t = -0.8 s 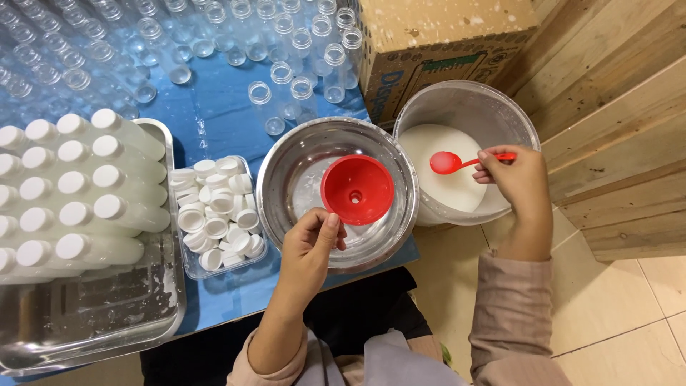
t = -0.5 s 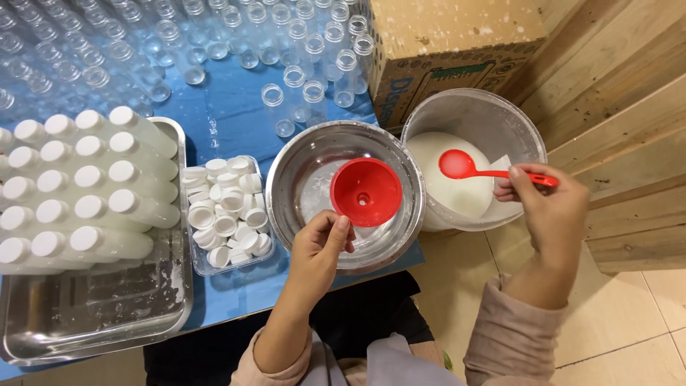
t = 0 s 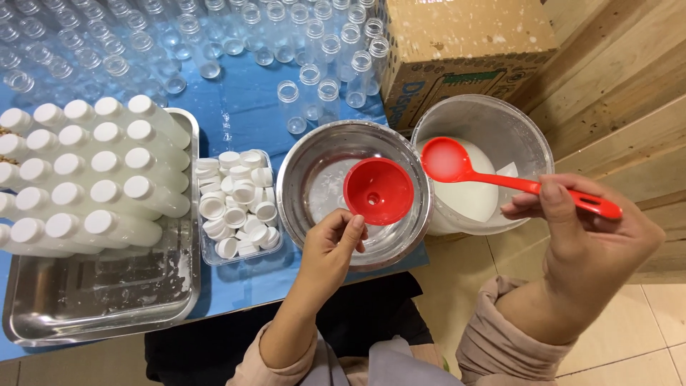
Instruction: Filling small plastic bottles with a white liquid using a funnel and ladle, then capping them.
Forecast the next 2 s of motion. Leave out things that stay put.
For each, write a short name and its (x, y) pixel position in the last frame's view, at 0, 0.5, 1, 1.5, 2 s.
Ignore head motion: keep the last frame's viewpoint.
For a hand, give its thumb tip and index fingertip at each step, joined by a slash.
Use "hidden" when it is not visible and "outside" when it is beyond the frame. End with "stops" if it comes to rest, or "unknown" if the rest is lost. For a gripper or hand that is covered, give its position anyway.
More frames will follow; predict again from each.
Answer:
red plastic ladle: (491, 179) (437, 204) (430, 211) (422, 208) (434, 201)
right hand: (544, 174)/(541, 177) (483, 223)/(483, 216) (462, 246)/(466, 232) (449, 252)/(456, 238) (463, 253)/(467, 243)

